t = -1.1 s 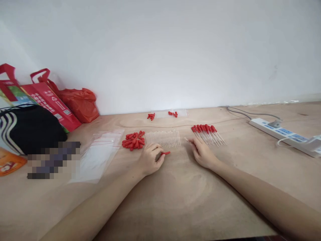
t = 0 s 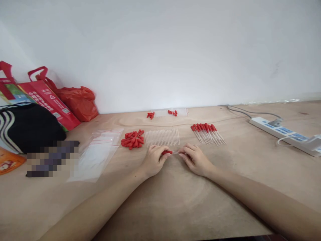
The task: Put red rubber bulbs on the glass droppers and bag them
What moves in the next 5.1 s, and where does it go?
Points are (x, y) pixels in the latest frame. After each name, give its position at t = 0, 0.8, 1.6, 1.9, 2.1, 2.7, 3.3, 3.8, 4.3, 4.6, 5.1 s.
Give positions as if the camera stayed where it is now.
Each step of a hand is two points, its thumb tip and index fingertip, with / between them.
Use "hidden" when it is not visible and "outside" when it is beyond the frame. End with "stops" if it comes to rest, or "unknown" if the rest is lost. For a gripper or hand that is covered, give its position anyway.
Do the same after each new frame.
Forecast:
red rubber bulb: (168, 153) (169, 158) (196, 123) (197, 125) (196, 125) hidden hidden hidden hidden hidden hidden
clear glass dropper tube: (178, 153) (177, 158) (201, 130) (201, 132) hidden hidden hidden hidden hidden hidden hidden
red rubber bulb: hidden hidden hidden hidden hidden hidden (149, 139) (168, 151) (168, 153) (170, 158) (171, 160)
clear glass dropper tube: hidden hidden hidden hidden hidden hidden (181, 130) (181, 149) (178, 153) (179, 157) (178, 159)
left hand: (170, 154)/(170, 155) (173, 159)/(172, 161) (167, 155)/(167, 151) (166, 155)/(166, 155) (167, 156)/(166, 155) (136, 135)/(131, 138) (150, 140)/(149, 141) (168, 153)/(171, 153) (171, 154)/(172, 155) (172, 159)/(173, 160) (173, 160)/(173, 162)
right hand: (182, 155)/(178, 155) (179, 158)/(176, 161) (199, 131)/(197, 132) (199, 130)/(199, 133) (197, 130)/(198, 131) (176, 135)/(179, 137) (181, 133)/(182, 138) (187, 153)/(181, 152) (181, 156)/(177, 156) (182, 157)/(179, 159) (180, 159)/(180, 162)

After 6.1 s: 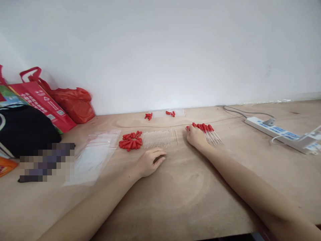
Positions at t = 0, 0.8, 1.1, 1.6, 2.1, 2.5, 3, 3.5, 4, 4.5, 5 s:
red rubber bulb: hidden hidden hidden (135, 140) (166, 156) (167, 153) (168, 153) (168, 160) (168, 161) (183, 131) (190, 127)
clear glass dropper tube: hidden (175, 133) (180, 133) (186, 144) (181, 148) (177, 153) (176, 153) (177, 158) (175, 161) (189, 137) hidden
left hand: (164, 158)/(168, 156) (159, 152)/(161, 151) (139, 140)/(138, 138) (138, 138)/(137, 138) (164, 158)/(168, 156) (169, 154)/(171, 155) (169, 155)/(172, 154) (172, 159)/(171, 162) (173, 162)/(172, 164) (162, 154)/(162, 150) (162, 156)/(162, 156)
right hand: (191, 133)/(189, 132) (175, 134)/(178, 136) (182, 137)/(183, 138) (189, 146)/(190, 148) (186, 151)/(181, 150) (182, 155)/(178, 154) (182, 156)/(176, 154) (183, 158)/(175, 159) (178, 161)/(176, 163) (189, 140)/(187, 140) (192, 131)/(193, 132)

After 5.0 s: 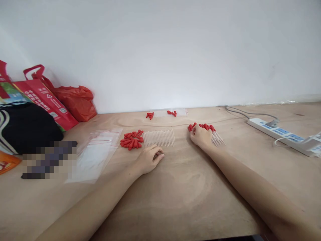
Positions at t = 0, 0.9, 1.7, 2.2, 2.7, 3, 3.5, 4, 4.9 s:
red rubber bulb: hidden hidden (136, 136) (167, 154) (168, 155) (168, 157) (168, 159) (169, 159) (186, 128)
clear glass dropper tube: hidden hidden (176, 129) (181, 152) (176, 155) (176, 156) (175, 158) (176, 159) (192, 134)
left hand: (163, 155)/(163, 155) (139, 138)/(133, 139) (139, 136)/(138, 139) (169, 156)/(171, 156) (171, 157)/(171, 157) (170, 157)/(171, 159) (170, 159)/(171, 161) (171, 160)/(171, 162) (166, 154)/(168, 148)
right hand: (194, 131)/(194, 131) (171, 133)/(175, 136) (177, 130)/(177, 133) (186, 155)/(179, 152) (182, 158)/(175, 155) (181, 158)/(174, 157) (182, 157)/(178, 160) (180, 159)/(177, 161) (192, 138)/(189, 135)

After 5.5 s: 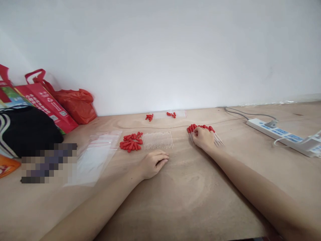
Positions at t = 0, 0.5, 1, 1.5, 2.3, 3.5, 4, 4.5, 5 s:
pile of red rubber bulbs: (131, 142) (131, 142) (135, 140) (152, 140) (157, 140) (155, 139) stops
row of clear glass dropper tubes: (158, 141) (158, 141) (157, 141) (170, 139) (177, 139) stops
clear glass dropper tube: hidden hidden hidden hidden hidden hidden hidden (187, 136) (178, 144)
left hand: (167, 160)/(171, 161) (152, 144)/(154, 141) (143, 144)/(142, 138) (159, 145)/(158, 139) (157, 139)/(157, 134) (157, 129)/(157, 124) (164, 156)/(166, 154) (159, 153)/(161, 150) (165, 155)/(167, 149)
right hand: (195, 133)/(195, 134) (169, 141)/(170, 138) (156, 148)/(156, 139) (169, 146)/(168, 138) (165, 150)/(170, 150) (177, 148)/(179, 146) (190, 138)/(192, 140) (187, 137)/(191, 139) (181, 145)/(180, 146)

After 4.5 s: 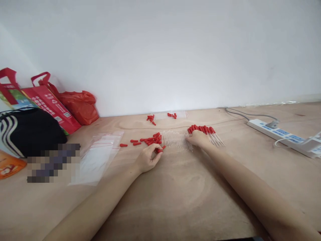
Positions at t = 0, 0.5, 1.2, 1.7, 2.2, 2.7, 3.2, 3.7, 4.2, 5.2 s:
red rubber bulb: (159, 151) (165, 154) (165, 155) (167, 159) (167, 158) (188, 127) (185, 132) stops
clear glass dropper tube: (188, 137) (178, 144) (175, 154) (175, 158) (174, 158) (192, 134) (189, 139) hidden hidden (189, 139)
red rubber bulb: (153, 123) (153, 123) (153, 123) (153, 123) (153, 123) (153, 123) (153, 123) (157, 124) (160, 124) (166, 155)
clear glass dropper tube: hidden hidden hidden hidden hidden hidden hidden hidden (185, 133) (174, 155)
left hand: (161, 153)/(162, 150) (166, 155)/(168, 149) (169, 156)/(170, 157) (171, 160)/(169, 162) (171, 159)/(170, 161) (158, 146)/(157, 140) (148, 130)/(150, 129) (155, 123)/(156, 126) (160, 126)/(161, 126) (169, 157)/(169, 158)
right hand: (188, 138)/(192, 139) (181, 145)/(180, 147) (179, 155)/(177, 157) (179, 157)/(175, 159) (175, 159)/(173, 160) (190, 131)/(191, 131) (191, 137)/(192, 139) (189, 141)/(191, 144) (188, 137)/(188, 139) (182, 157)/(176, 156)

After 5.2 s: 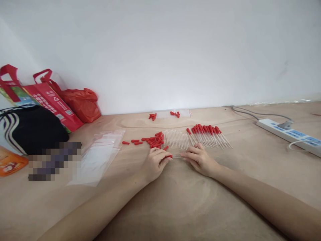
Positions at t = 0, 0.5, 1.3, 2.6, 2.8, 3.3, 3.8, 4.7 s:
red rubber bulb: (169, 157) (170, 162) (169, 165) (189, 131) stops
clear glass dropper tube: (178, 157) (178, 160) (177, 164) (192, 137) (192, 138) (193, 139) stops
red rubber bulb: (166, 148) (166, 148) (166, 148) (165, 148) (164, 149) (164, 150) (169, 159) (170, 159)
clear glass dropper tube: hidden hidden hidden hidden hidden (189, 142) (180, 154) (179, 159)
left hand: (172, 158)/(172, 159) (173, 162)/(173, 164) (174, 164)/(173, 167) (166, 150)/(163, 148) (166, 150)/(164, 149) (166, 150)/(164, 149) (171, 161)/(173, 157) (173, 160)/(173, 162)
right hand: (186, 159)/(179, 157) (186, 158)/(180, 159) (182, 163)/(180, 165) (191, 138)/(192, 140) (191, 138)/(192, 140) (192, 139)/(194, 141) (189, 156)/(183, 155) (186, 159)/(181, 159)

